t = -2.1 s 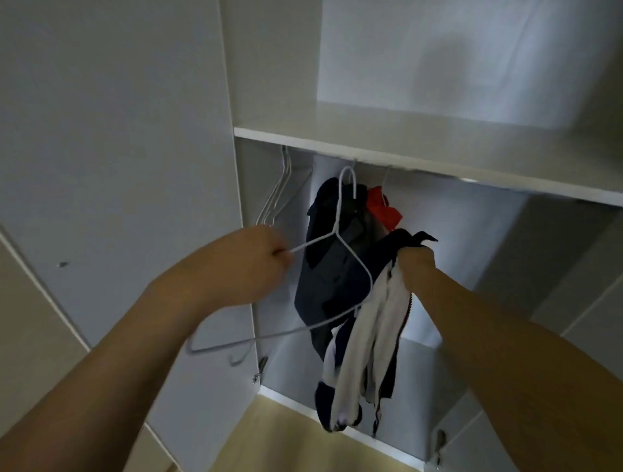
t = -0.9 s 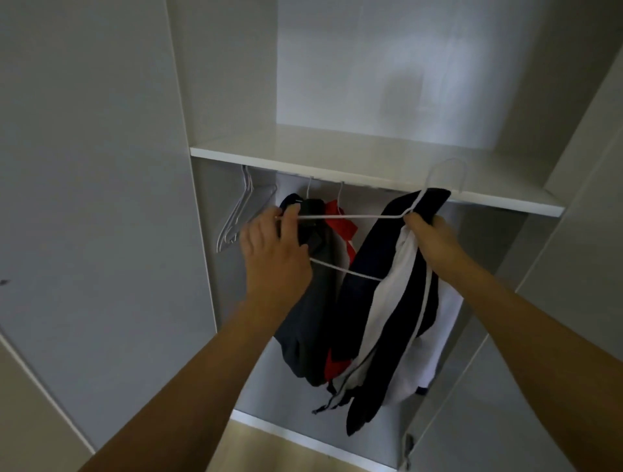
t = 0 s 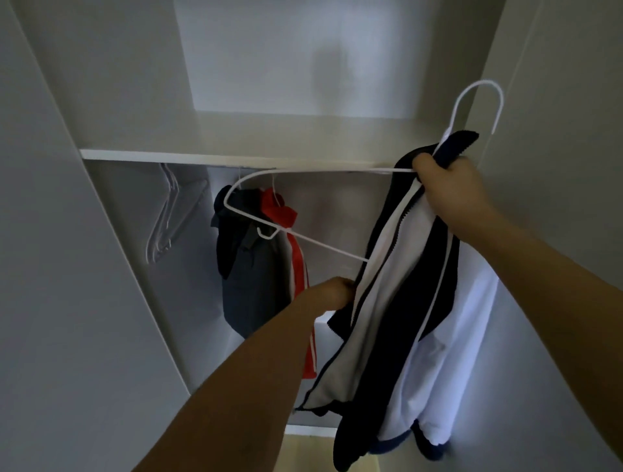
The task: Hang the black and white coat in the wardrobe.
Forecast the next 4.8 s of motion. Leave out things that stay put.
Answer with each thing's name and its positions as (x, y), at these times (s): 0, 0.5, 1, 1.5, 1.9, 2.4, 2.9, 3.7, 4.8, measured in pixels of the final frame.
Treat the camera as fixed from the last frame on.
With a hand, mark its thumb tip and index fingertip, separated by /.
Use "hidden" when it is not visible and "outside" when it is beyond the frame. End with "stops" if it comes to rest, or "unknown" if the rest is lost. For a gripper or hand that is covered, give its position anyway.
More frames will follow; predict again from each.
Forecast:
black and white coat: (409, 307) (328, 302) (327, 283) (337, 295) (326, 311) (305, 295) (303, 270) (344, 307) (319, 333)
white clothes hanger: (389, 185) (361, 218) (364, 196) (373, 187) (341, 140) (352, 126) (387, 81) (465, 180) (415, 240)
left hand: (358, 296)/(358, 299) (256, 186)/(256, 207) (244, 202)/(241, 222) (234, 212)/(239, 231) (273, 195)/(285, 199) (294, 127)/(301, 138) (320, 314)/(273, 276) (261, 283)/(259, 266) (232, 301)/(239, 294)
right hand: (416, 156)/(413, 181) (374, 199)/(388, 225) (383, 172)/(387, 197) (395, 162)/(395, 183) (308, 185)/(317, 213) (275, 204)/(319, 169) (338, 126)/(333, 130) (396, 201)/(430, 195) (341, 278)/(342, 258)

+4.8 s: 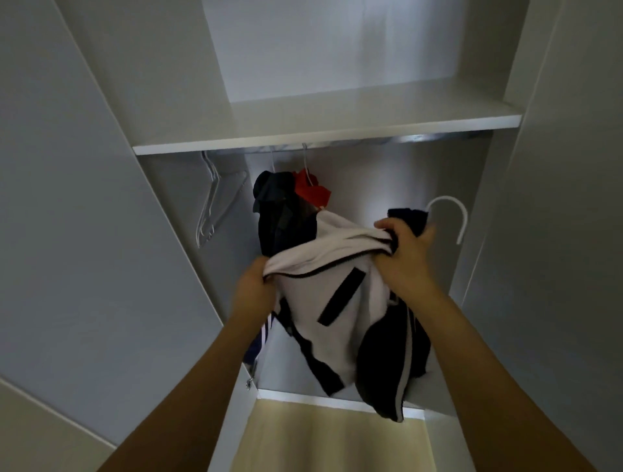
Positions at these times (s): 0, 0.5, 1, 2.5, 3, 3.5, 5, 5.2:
black and white coat: (350, 302) (343, 324) (353, 331) (386, 361) (381, 368) (387, 369) (393, 382) (392, 384)
white clothes hanger: (448, 201) (392, 220) (396, 228) (444, 269) (420, 270) (442, 270) (440, 281) (438, 281)
left hand: (267, 274)/(274, 268) (294, 241)/(311, 221) (301, 253)/(327, 249) (368, 267)/(375, 263) (370, 281)/(371, 283) (341, 287)/(352, 280) (374, 301)/(380, 298) (371, 299)/(377, 296)
right hand: (370, 247)/(370, 226) (343, 271)/(348, 274) (336, 285)/(340, 253) (384, 298)/(384, 285) (362, 306)/(366, 287) (394, 290)/(385, 298) (391, 311)/(383, 313) (388, 313)/(381, 316)

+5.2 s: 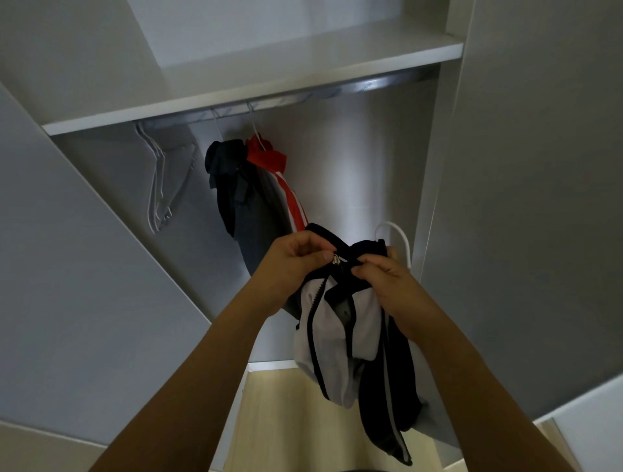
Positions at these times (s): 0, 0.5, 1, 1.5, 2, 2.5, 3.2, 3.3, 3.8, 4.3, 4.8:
black and white coat: (358, 333) (357, 336) (357, 334) (354, 333) (356, 338) (362, 328) (363, 324) (365, 320) (367, 327) (368, 313) (374, 311)
white clothes hanger: (393, 227) (392, 226) (391, 224) (388, 223) (390, 223) (407, 212) (413, 222) (395, 233) (396, 228) (434, 221) (419, 195)
left hand: (331, 255)/(335, 251) (329, 256)/(333, 253) (330, 257)/(335, 254) (329, 263)/(334, 260) (332, 268)/(337, 267) (334, 284)/(337, 281) (316, 236)/(322, 246) (326, 237)/(331, 247) (331, 235)/(331, 249) (297, 243)/(294, 261) (357, 264)/(348, 274)
right hand: (349, 266)/(341, 270) (348, 266)/(341, 271) (349, 266)/(341, 268) (345, 263)/(336, 265) (344, 263)/(338, 269) (359, 237)/(355, 238) (361, 244)/(364, 262) (350, 247)/(349, 269) (354, 264)/(350, 272) (385, 249)/(393, 255) (366, 231)/(369, 239)

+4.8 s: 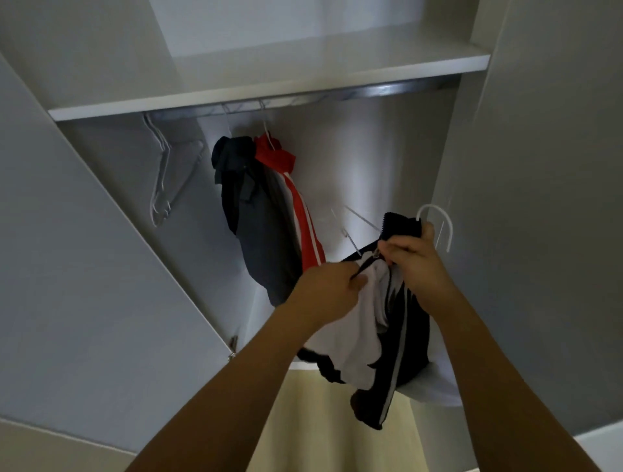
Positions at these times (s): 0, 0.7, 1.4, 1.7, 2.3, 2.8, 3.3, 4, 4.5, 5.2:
black and white coat: (380, 326) (392, 309) (400, 316) (388, 303) (371, 296) (369, 307) (380, 303) (394, 306) (388, 298) (388, 303)
white clothes hanger: (434, 209) (476, 180) (390, 211) (399, 220) (422, 206) (438, 179) (460, 167) (455, 164) (505, 140) (447, 160)
left hand: (365, 276)/(355, 285) (384, 285)/(373, 299) (335, 256)/(337, 259) (293, 178)/(297, 176) (354, 178)/(351, 179) (360, 172)/(363, 174) (366, 199)/(364, 199) (385, 244)/(365, 250) (360, 262)/(339, 281) (353, 233)/(350, 205)
right hand: (376, 243)/(379, 252) (402, 219)/(399, 229) (420, 221)/(423, 243) (416, 235)/(424, 258) (363, 258)/(376, 276) (374, 235)/(374, 258) (386, 214)/(381, 235) (384, 204)/(379, 223) (424, 172)/(419, 187) (377, 205)/(374, 220)

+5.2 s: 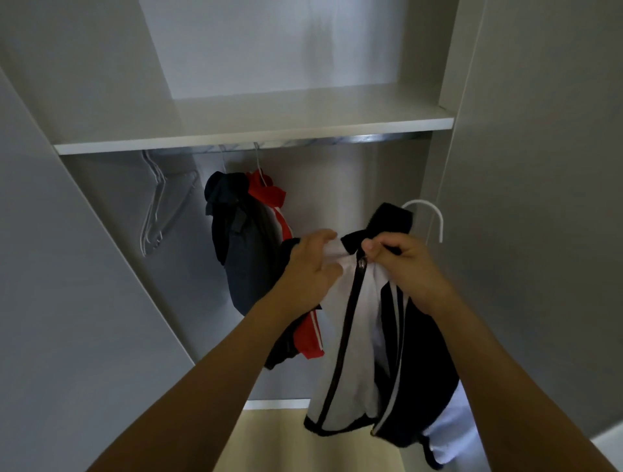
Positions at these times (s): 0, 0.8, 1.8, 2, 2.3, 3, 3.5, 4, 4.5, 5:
black and white coat: (375, 331) (322, 323) (360, 312) (356, 308) (333, 316) (296, 294) (295, 206) (297, 217) stops
white clothes hanger: (422, 203) (405, 229) (386, 192) (391, 186) (390, 188) (338, 182) (306, 162) (281, 152) stops
left hand: (342, 265)/(339, 239) (317, 248)/(309, 257) (369, 265)/(345, 287) (361, 262)/(348, 290) (346, 287)/(324, 307) (289, 291)/(281, 308) (315, 244)/(314, 254) (294, 193)/(300, 198) (312, 221)/(302, 224) (307, 221)/(305, 215)
right hand: (363, 240)/(361, 254) (356, 266)/(364, 278) (340, 233)/(350, 242) (350, 225)/(361, 236) (341, 209)/(353, 227) (297, 191)/(303, 197) (306, 183)/(305, 171) (311, 179)/(315, 171) (321, 193)/(322, 194) (342, 222)/(345, 208)

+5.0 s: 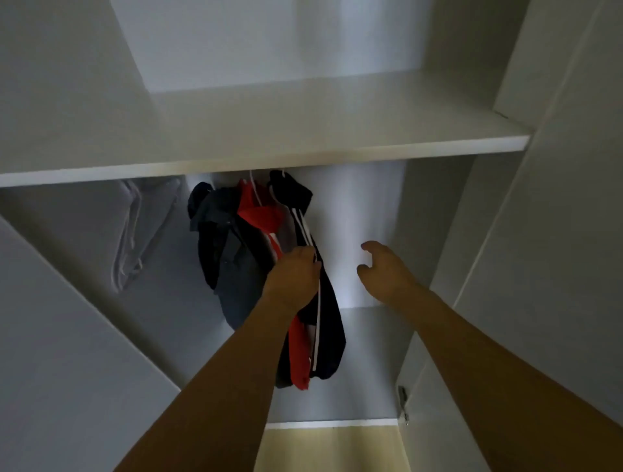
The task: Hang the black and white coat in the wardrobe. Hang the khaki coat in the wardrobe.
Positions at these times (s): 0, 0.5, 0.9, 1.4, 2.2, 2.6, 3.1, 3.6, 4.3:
left hand: (315, 260)/(311, 249) (414, 356)/(421, 344) outside unknown
right hand: (360, 264)/(362, 242) (462, 422)/(476, 389) unknown

